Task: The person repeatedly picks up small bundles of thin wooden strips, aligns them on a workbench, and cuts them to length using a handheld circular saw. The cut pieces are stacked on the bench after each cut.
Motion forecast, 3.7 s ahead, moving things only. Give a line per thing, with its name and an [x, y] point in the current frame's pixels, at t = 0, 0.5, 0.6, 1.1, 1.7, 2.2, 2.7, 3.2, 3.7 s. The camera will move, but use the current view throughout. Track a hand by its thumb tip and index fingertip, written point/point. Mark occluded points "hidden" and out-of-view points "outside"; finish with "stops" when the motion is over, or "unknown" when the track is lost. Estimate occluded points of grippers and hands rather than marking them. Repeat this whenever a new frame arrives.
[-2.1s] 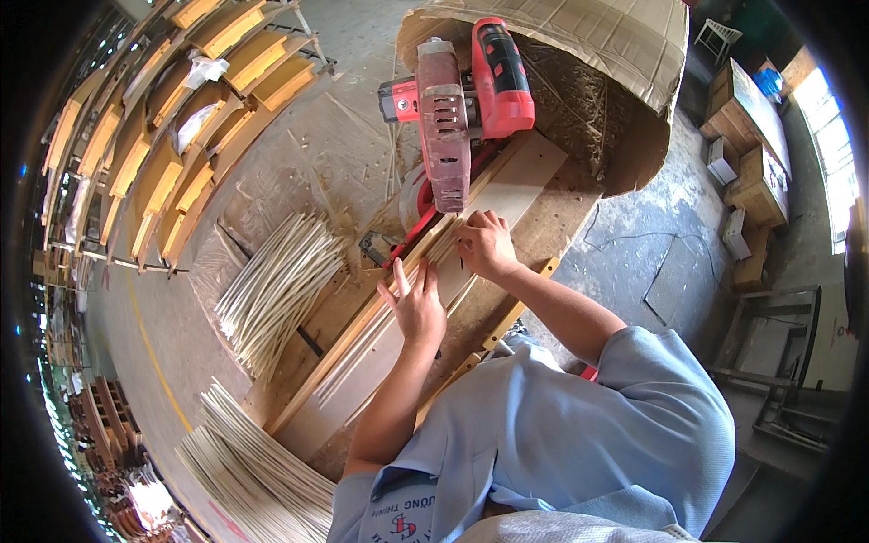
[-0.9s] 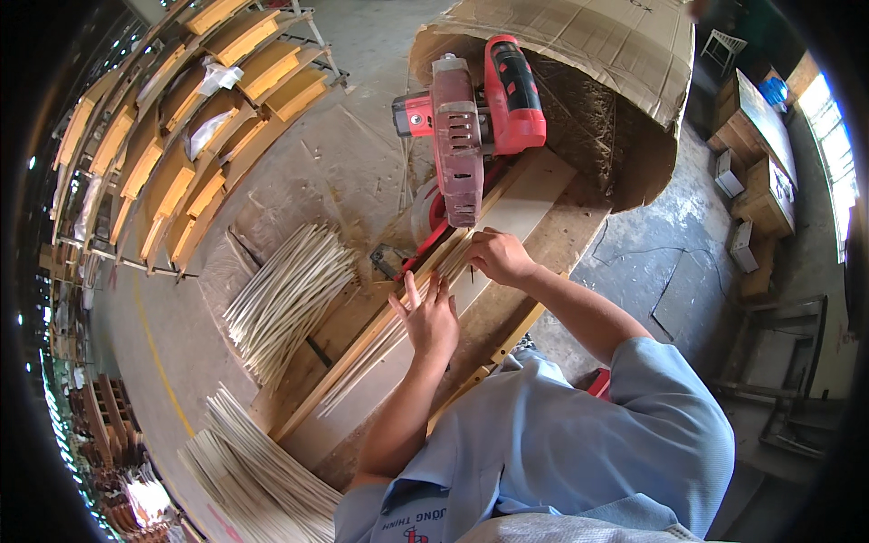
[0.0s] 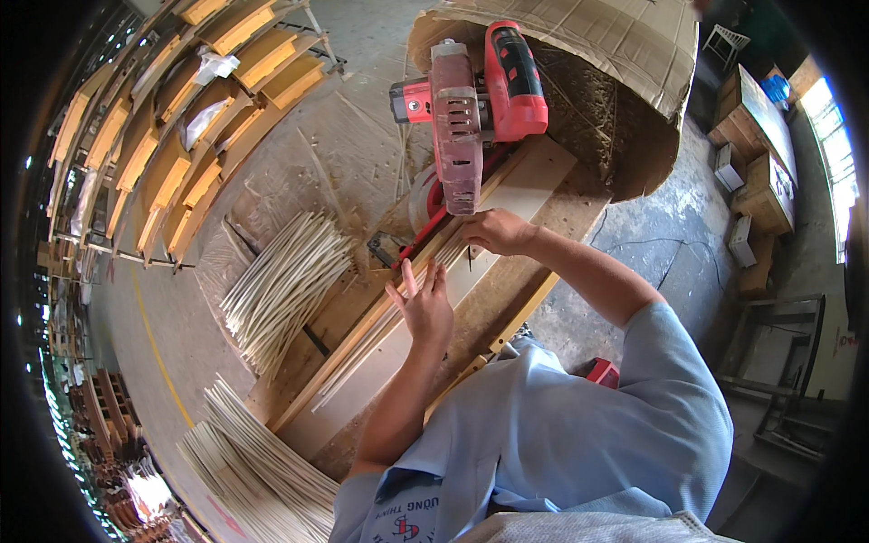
red circular saw: [477, 106] [477, 106] [477, 106] [477, 106] [477, 106] [460, 116] [458, 123] [466, 150] [470, 151]
left hand: [437, 289]/[439, 267] [434, 290]/[439, 266] [433, 292]/[437, 268] [436, 292]/[440, 268] [435, 281]/[440, 263] [434, 278]/[438, 258] [427, 274]/[430, 259] [422, 279]/[427, 260] [422, 283]/[432, 260]
right hand: [469, 244]/[465, 240] [472, 242]/[468, 238] [470, 243]/[467, 238] [472, 276]/[464, 244] [473, 266]/[462, 238] [478, 57]/[489, 39] [466, 57]/[456, 52] [475, 112]/[468, 111] [492, 167]/[486, 155]

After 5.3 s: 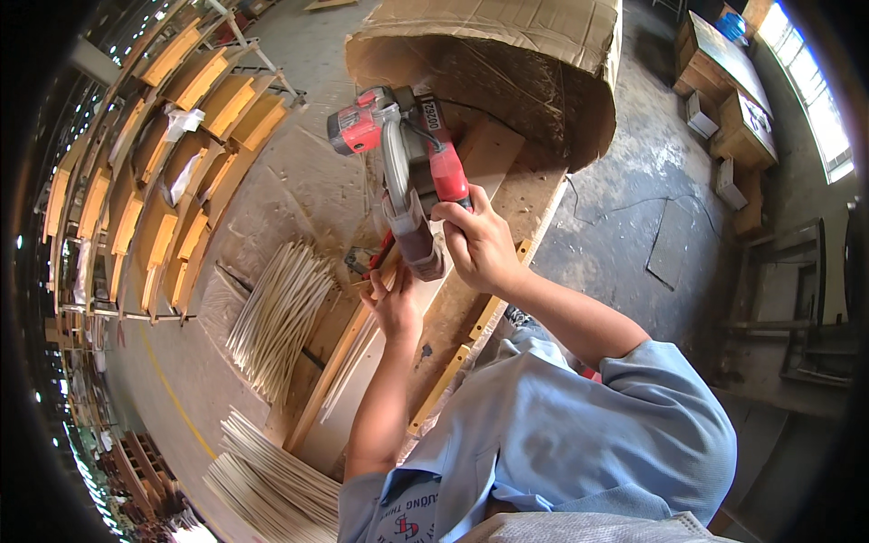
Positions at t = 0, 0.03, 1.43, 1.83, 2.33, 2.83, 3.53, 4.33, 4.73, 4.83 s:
red circular saw: [410, 163] [410, 164] [394, 114] stops
small bundle of thin wooden strips: [372, 333] [372, 332] [371, 317] [339, 327] [263, 315] hidden hidden hidden hidden hidden
left hand: [407, 285]/[410, 262] [407, 285]/[411, 262] [399, 286]/[397, 260] [361, 295]/[345, 261] [279, 295]/[271, 286] [283, 288]/[263, 284] [319, 477]/[315, 477] [324, 485]/[320, 484] stops
right hand: [451, 227]/[435, 211] [452, 228]/[435, 213] [382, 247]/[388, 255] [374, 237]/[370, 245] [350, 313]/[358, 310] [353, 312]/[360, 308] [322, 440]/[331, 441] [309, 449]/[314, 448] stops

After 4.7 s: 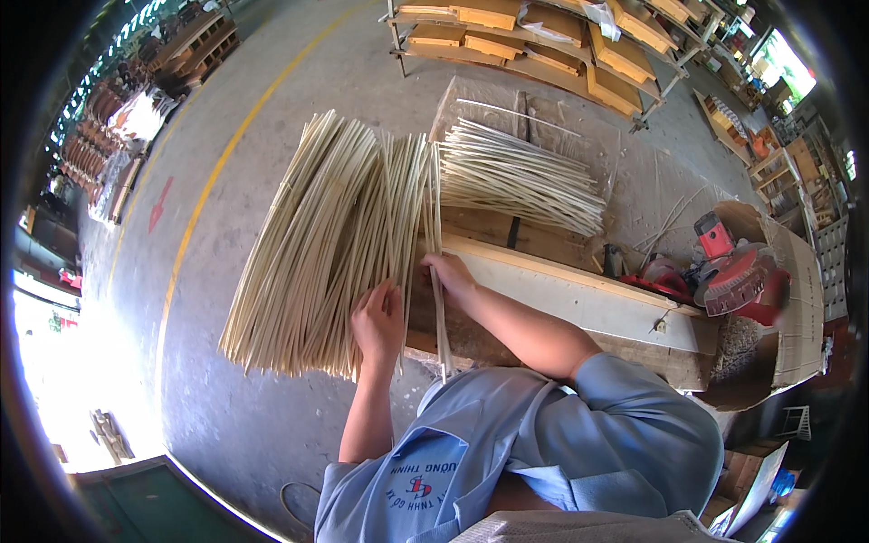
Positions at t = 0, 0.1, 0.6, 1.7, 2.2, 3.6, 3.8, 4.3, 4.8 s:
small bundle of thin wooden strips: [437, 265] [433, 267] [432, 262] [463, 253] [651, 263] [588, 258] [601, 248] [578, 324] [605, 321]
left hand: [392, 290]/[385, 282] [391, 291]/[385, 283] [396, 295]/[391, 286] [413, 281]/[413, 272] [414, 277]/[421, 264] [637, 313]/[634, 311] [645, 305]/[641, 299] [580, 333]/[596, 310] [575, 320]/[571, 310]
right hand: [415, 257]/[416, 261] [413, 257]/[415, 263] [412, 255]/[411, 262] [443, 255]/[440, 260] [609, 282]/[610, 295] [572, 323]/[569, 314] [601, 326]/[600, 318] [607, 361]/[614, 352] [619, 335]/[629, 319]

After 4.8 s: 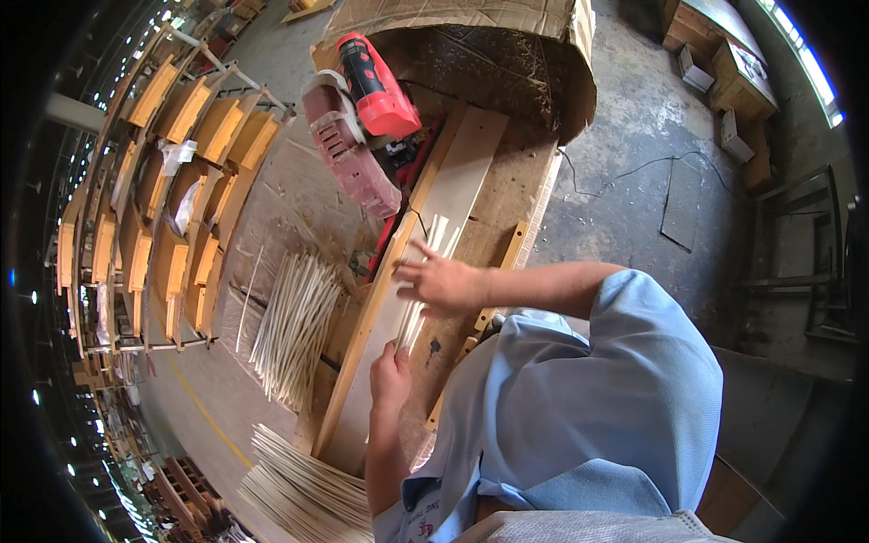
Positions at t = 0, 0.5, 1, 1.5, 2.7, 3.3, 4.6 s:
small bundle of thin wooden strips: [411, 315] [396, 306] [397, 310] [396, 309] [395, 310] [388, 310] [387, 312]
left hand: [405, 348]/[399, 341] [387, 324]/[397, 340] [387, 324]/[397, 345] [387, 323]/[397, 343] [389, 323]/[398, 342] [384, 319]/[378, 337] [384, 318]/[379, 333]
right hand: [425, 313]/[408, 297] [426, 289]/[410, 271] [420, 283]/[407, 271] [423, 285]/[401, 272] [421, 289]/[402, 273] [415, 294]/[396, 264] [416, 295]/[399, 262]

